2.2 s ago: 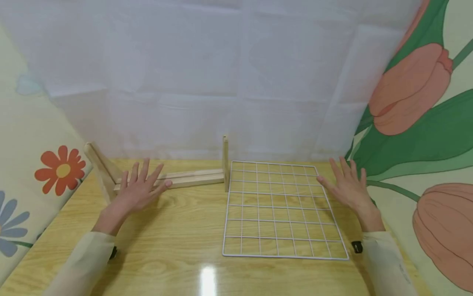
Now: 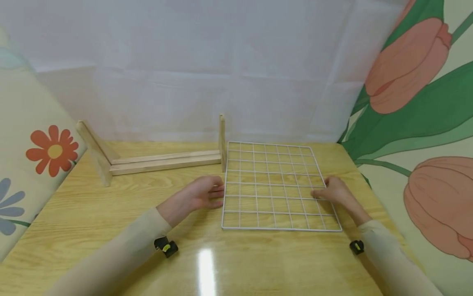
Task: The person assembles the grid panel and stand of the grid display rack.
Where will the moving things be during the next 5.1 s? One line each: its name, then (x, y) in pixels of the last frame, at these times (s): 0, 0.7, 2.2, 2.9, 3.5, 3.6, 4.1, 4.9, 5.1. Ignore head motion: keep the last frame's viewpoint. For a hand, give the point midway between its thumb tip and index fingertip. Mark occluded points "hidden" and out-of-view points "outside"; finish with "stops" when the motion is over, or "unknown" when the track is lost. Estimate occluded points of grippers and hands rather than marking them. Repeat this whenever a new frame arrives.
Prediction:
white wire grid panel: (276, 184) (277, 181) (281, 154) (267, 120) (253, 102) (250, 100) (231, 101) (220, 84) (219, 75)
left hand: (209, 182) (215, 183) (210, 159) (192, 147) (174, 137) (170, 138) (151, 141) (128, 123) (101, 114)
right hand: (302, 191) (304, 189) (310, 161) (301, 137) (243, 119) (234, 118) (214, 114) (206, 103) (205, 96)

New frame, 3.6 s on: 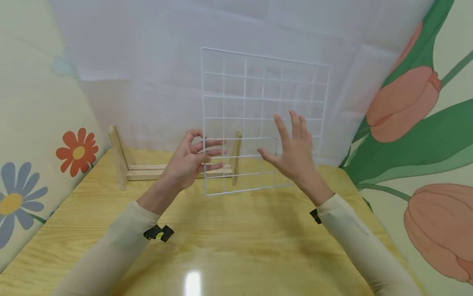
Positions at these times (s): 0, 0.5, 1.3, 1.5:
white wire grid panel: (268, 120) (250, 119) (243, 104) (242, 96)
left hand: (194, 147) (177, 149) (159, 130) (137, 121)
right hand: (252, 134) (234, 130) (227, 120) (227, 113)

